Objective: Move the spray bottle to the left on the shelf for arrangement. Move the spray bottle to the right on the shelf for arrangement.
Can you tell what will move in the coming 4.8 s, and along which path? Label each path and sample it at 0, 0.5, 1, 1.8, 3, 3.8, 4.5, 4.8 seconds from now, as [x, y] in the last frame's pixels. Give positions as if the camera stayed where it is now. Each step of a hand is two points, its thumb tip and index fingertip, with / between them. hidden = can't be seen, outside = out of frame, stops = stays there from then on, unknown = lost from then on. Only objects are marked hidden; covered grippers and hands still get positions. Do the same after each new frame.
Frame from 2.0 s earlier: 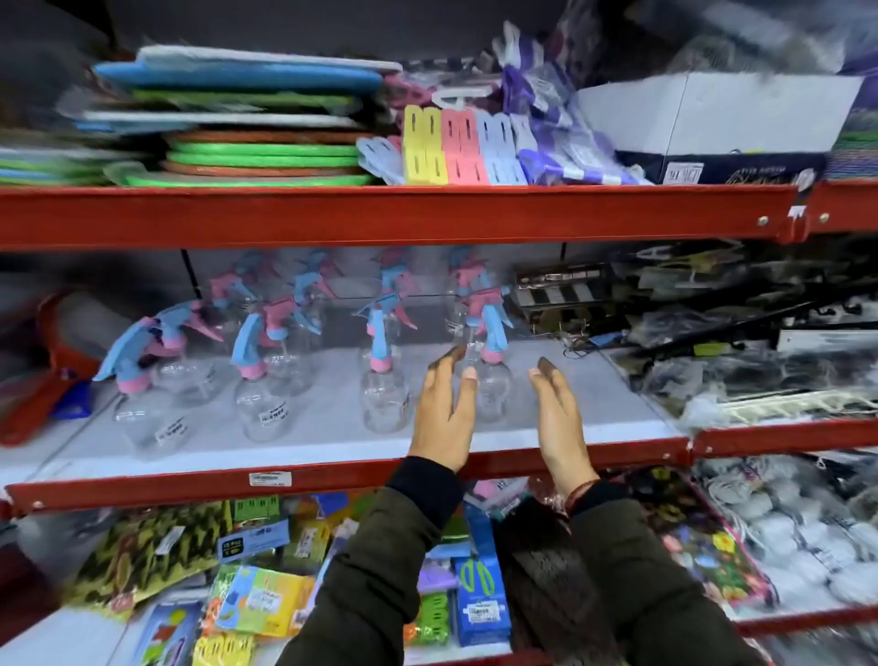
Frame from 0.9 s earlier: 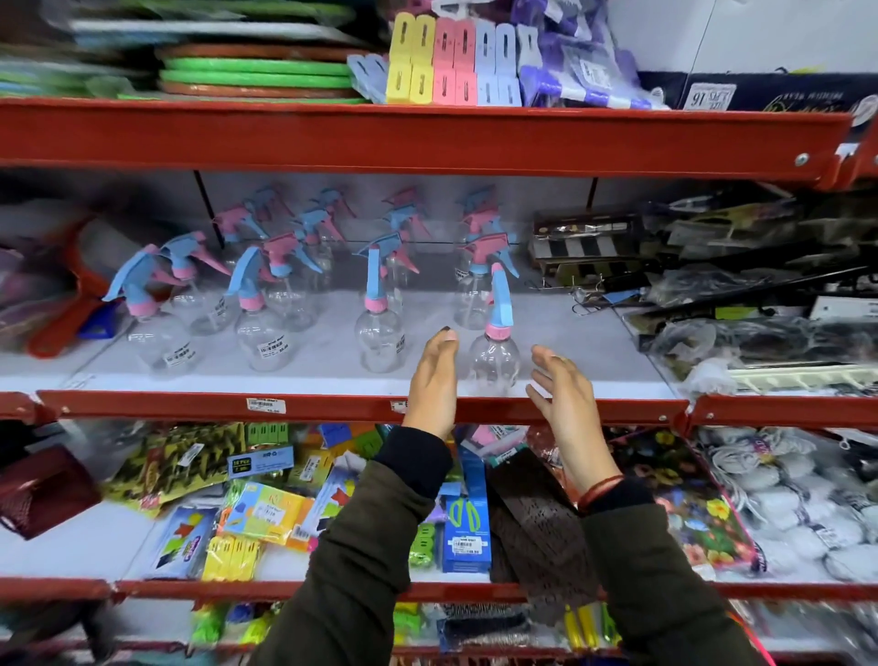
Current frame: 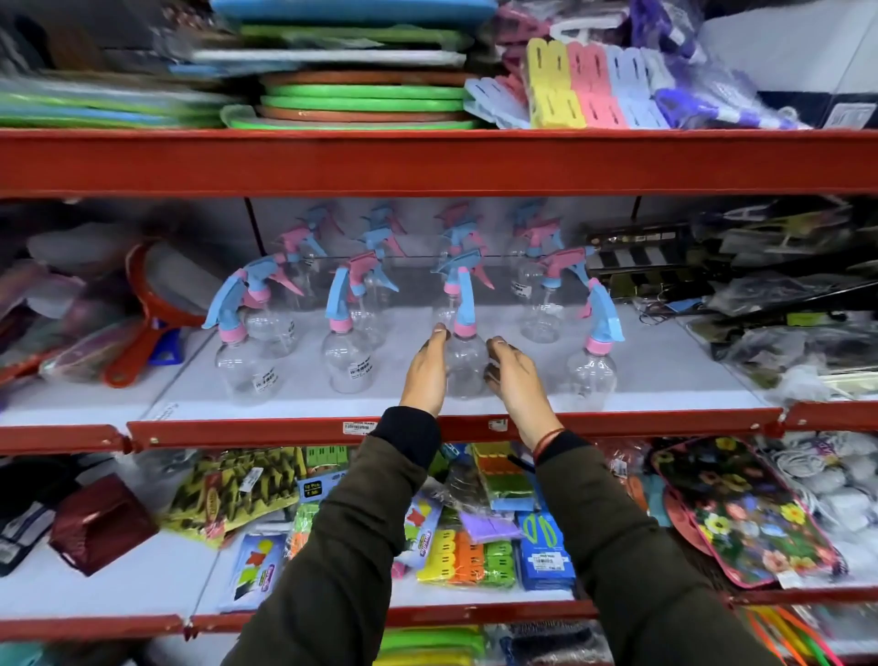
clear spray bottle with blue and pink trigger: [465, 341] [468, 358] stops
clear spray bottle with blue and pink trigger: [343, 335] [343, 335] [343, 335] [336, 359] stops
clear spray bottle with blue and pink trigger: [239, 343] [239, 343] [239, 343] [239, 343] [222, 360] stops
left hand: [445, 326]/[459, 329] [437, 353]/[438, 338] [308, 350]/[301, 337] [289, 364]/[318, 356] [171, 355]/[202, 348] [171, 352]/[205, 348] [162, 383]/[176, 359] [249, 392]/[273, 370]
right hand: [489, 341]/[470, 350] [502, 363]/[499, 351] [379, 364]/[382, 351] [350, 372]/[365, 356] [226, 373]/[250, 359] [218, 380]/[253, 359] [244, 398]/[265, 372] [339, 402]/[352, 371]

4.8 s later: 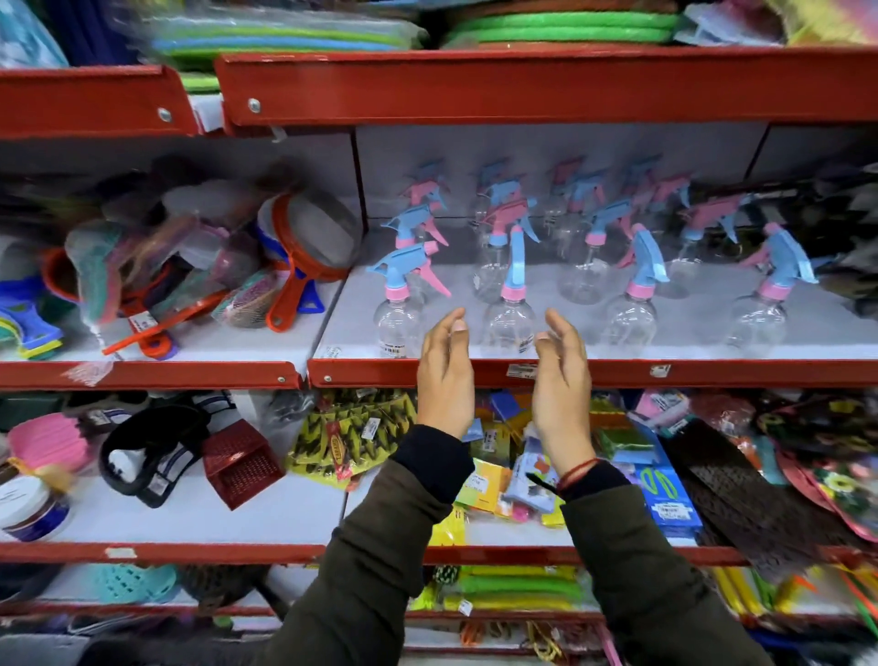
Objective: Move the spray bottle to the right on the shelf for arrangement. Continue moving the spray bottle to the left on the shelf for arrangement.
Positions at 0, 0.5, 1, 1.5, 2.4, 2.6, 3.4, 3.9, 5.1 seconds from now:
clear spray bottle with blue and pink trigger: [637, 301] [637, 301] [637, 301] [637, 301] [640, 303] [644, 303] [640, 303] [663, 302] [663, 302]
left hand: [460, 325]/[467, 308] [505, 289]/[508, 290] [498, 296]/[495, 292] [499, 304]/[487, 290] [628, 301]/[613, 303] [620, 288]/[611, 294] [620, 299]/[600, 294] [691, 339]/[664, 309] [768, 336]/[744, 309]
right hand: [542, 337]/[543, 310] [542, 319]/[541, 303] [540, 313]/[540, 297] [549, 321]/[554, 301] [670, 316]/[655, 300] [678, 320]/[660, 306] [675, 316]/[658, 303] [733, 347]/[716, 324] [838, 347]/[817, 326]

